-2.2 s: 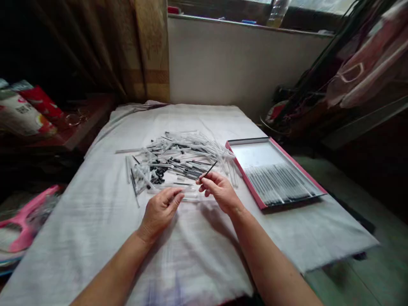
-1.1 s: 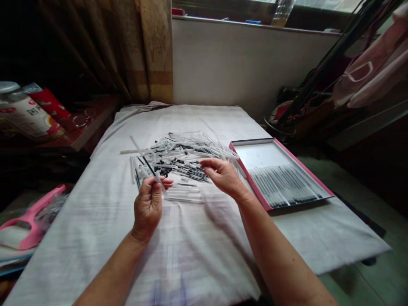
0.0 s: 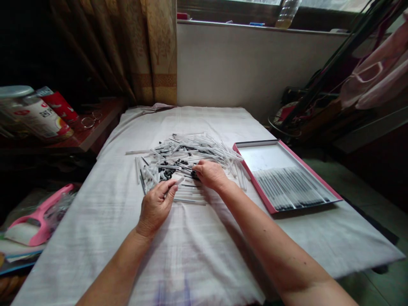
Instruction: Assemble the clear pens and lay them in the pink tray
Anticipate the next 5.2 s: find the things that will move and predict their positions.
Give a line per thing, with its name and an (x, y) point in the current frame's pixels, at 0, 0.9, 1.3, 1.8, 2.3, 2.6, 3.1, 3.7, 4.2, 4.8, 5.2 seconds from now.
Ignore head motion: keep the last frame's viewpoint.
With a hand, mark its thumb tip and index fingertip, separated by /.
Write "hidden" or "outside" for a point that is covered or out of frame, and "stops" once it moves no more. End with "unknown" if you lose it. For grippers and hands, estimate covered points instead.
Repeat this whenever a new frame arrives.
clear pen barrel: (176, 184) (179, 187) (184, 190) (190, 192) (191, 192) (190, 192) (190, 192) (190, 192) (190, 193) (191, 195) (193, 196)
small black pen plug: hidden (195, 172) (205, 183) (202, 187) (202, 188) (203, 187) (198, 189) (198, 191) (198, 192) stops
left hand: (176, 187)/(177, 182) (179, 189)/(180, 186) (184, 194)/(186, 189) (189, 198)/(191, 191) (188, 198)/(190, 191) (188, 198)/(190, 191) (188, 197)/(190, 192) (188, 198)/(190, 192) (188, 198)/(191, 193) (189, 198)/(192, 193) (190, 200)/(194, 195)
right hand: (196, 171)/(193, 172) (195, 173)/(193, 172) (206, 183)/(208, 181) (203, 188)/(200, 186) (203, 188)/(200, 188) (203, 189)/(202, 185) (198, 190)/(199, 188) (197, 192)/(197, 190) (199, 194)/(196, 196) (200, 196)/(198, 195) (200, 194)/(206, 205)

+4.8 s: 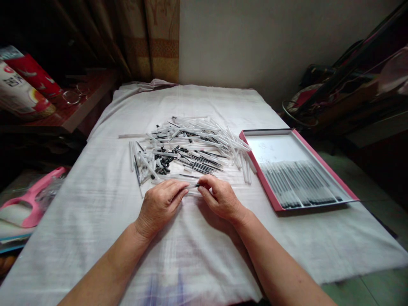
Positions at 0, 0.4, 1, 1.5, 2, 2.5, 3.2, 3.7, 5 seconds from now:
clear pen barrel: (189, 187) (191, 188) (190, 188) (190, 188) (190, 188) (182, 175) (160, 176) (176, 177) (193, 192)
small black pen plug: (198, 186) (198, 187) (198, 188) (197, 188) (199, 188) (202, 178) (159, 205) hidden hidden
clear pen cap: hidden hidden hidden hidden hidden hidden hidden (198, 163) (203, 189)
left hand: (186, 191)/(190, 186) (188, 193)/(192, 188) (187, 192)/(191, 187) (187, 193)/(191, 187) (187, 193)/(191, 187) (182, 187)/(184, 177) (163, 168)/(168, 172) (181, 181)/(183, 177) (192, 197)/(194, 194)
right hand: (199, 189)/(197, 187) (199, 187)/(204, 198) (199, 190)/(197, 188) (200, 189)/(199, 191) (199, 191)/(197, 187) (204, 181)/(201, 183) (189, 173)/(190, 173) (197, 166)/(192, 160) (201, 190)/(200, 191)

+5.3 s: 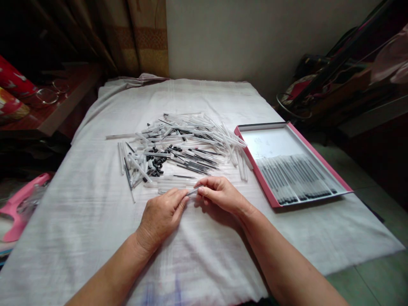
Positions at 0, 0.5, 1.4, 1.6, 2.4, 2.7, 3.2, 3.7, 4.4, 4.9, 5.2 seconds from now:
clear pen barrel: (189, 194) (189, 186) (325, 153) (321, 164) (319, 175) hidden hidden hidden hidden hidden hidden
clear pen cap: (198, 190) (199, 179) (318, 143) (314, 151) hidden hidden hidden hidden hidden hidden hidden
clear pen barrel: hidden hidden hidden hidden hidden hidden (236, 161) (189, 184) (183, 181) stops
black ink refill: hidden hidden hidden hidden hidden hidden hidden hidden (206, 164) (223, 161) (208, 165)
left hand: (187, 199)/(189, 196) (187, 194)/(192, 186) (186, 192)/(189, 185) (185, 192)/(189, 185) (185, 193)/(190, 187) (184, 191)/(188, 185) (177, 187)/(182, 190) (182, 192)/(186, 182) (177, 187)/(178, 181) (181, 191)/(182, 184) (181, 191)/(182, 185)
right hand: (195, 192)/(195, 192) (193, 185)/(191, 182) (316, 149)/(316, 138) (312, 155)/(311, 147) (312, 155)/(303, 149) (273, 138)/(266, 134) (235, 157)/(236, 158) (197, 184)/(190, 179) (220, 170)/(217, 170) (208, 169)/(208, 170) (195, 175)/(195, 174)

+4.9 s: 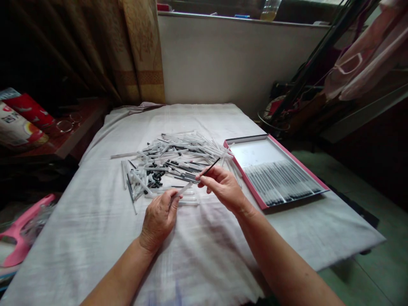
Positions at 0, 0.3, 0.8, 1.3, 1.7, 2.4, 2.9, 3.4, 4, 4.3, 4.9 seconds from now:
clear pen barrel: (184, 190) (183, 189) (169, 192) (155, 186) (140, 180) (146, 178) (164, 182) (163, 180) (160, 180) (167, 183) (167, 184)
black ink refill: (209, 167) (198, 172) (176, 170) (137, 157) (92, 153) (158, 154) (177, 201) (177, 201) (175, 179) (184, 167) (176, 174)
left hand: (179, 198)/(179, 193) (179, 199)/(180, 193) (171, 195)/(172, 191) (160, 189)/(164, 187) (144, 183)/(146, 178) (147, 184)/(150, 177) (160, 189)/(164, 182) (158, 188)/(162, 181) (156, 186)/(159, 180) (163, 189)/(166, 182) (164, 190)/(168, 183)
right hand: (199, 176)/(200, 177) (189, 182)/(190, 181) (171, 183)/(164, 178) (184, 174)/(177, 168) (176, 175)/(170, 175) (168, 169)/(167, 172) (196, 157)/(193, 157) (184, 183)/(180, 183) (183, 183)/(182, 186) (189, 163)/(189, 163) (186, 167)/(186, 167)

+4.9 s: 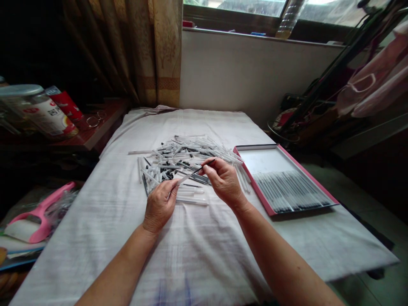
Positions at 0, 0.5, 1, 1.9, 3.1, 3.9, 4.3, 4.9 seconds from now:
clear pen barrel: (180, 181) (174, 178) (179, 178) (191, 187) stops
small black pen plug: hidden hidden (208, 175) (207, 182) (206, 189) stops
left hand: (177, 186)/(181, 181) (175, 184)/(177, 179) (174, 185)/(177, 179) (183, 194)/(187, 186) (185, 196)/(191, 190) stops
right hand: (203, 166)/(202, 166) (198, 165)/(197, 164) (207, 180)/(211, 170) (207, 178)/(207, 183) (206, 185)/(205, 194) (206, 187)/(205, 191) (205, 189)/(204, 190) (205, 190)/(204, 193)

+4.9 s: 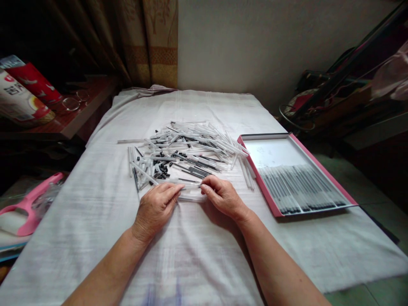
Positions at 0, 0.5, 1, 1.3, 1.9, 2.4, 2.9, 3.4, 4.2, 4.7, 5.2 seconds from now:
clear pen barrel: (187, 187) (176, 178) (145, 178) (150, 173) (150, 170) (161, 175) (175, 182) (185, 190) (188, 194) (190, 195) (189, 191)
small black pen plug: (201, 186) (202, 182) (148, 206) hidden hidden hidden hidden hidden hidden hidden hidden
clear pen cap: hidden hidden hidden hidden hidden (196, 158) (204, 171) (200, 186) (195, 193) (195, 195) (200, 187)
left hand: (178, 195)/(185, 187) (168, 180)/(168, 176) (148, 171)/(152, 176) (154, 173)/(156, 176) (151, 173)/(155, 173) (164, 177)/(165, 176) (176, 188)/(177, 182) (181, 196)/(187, 188) (181, 201)/(192, 191) (183, 201)/(193, 193) (185, 197)/(191, 189)
right hand: (202, 188)/(201, 191) (201, 182)/(203, 189) (193, 184)/(192, 190) (174, 175)/(173, 175) (212, 165)/(207, 165) (194, 160)/(195, 159) (202, 173)/(199, 169) (202, 187)/(196, 183) (199, 195)/(191, 193) (198, 196)/(190, 196) (196, 192)/(193, 188)

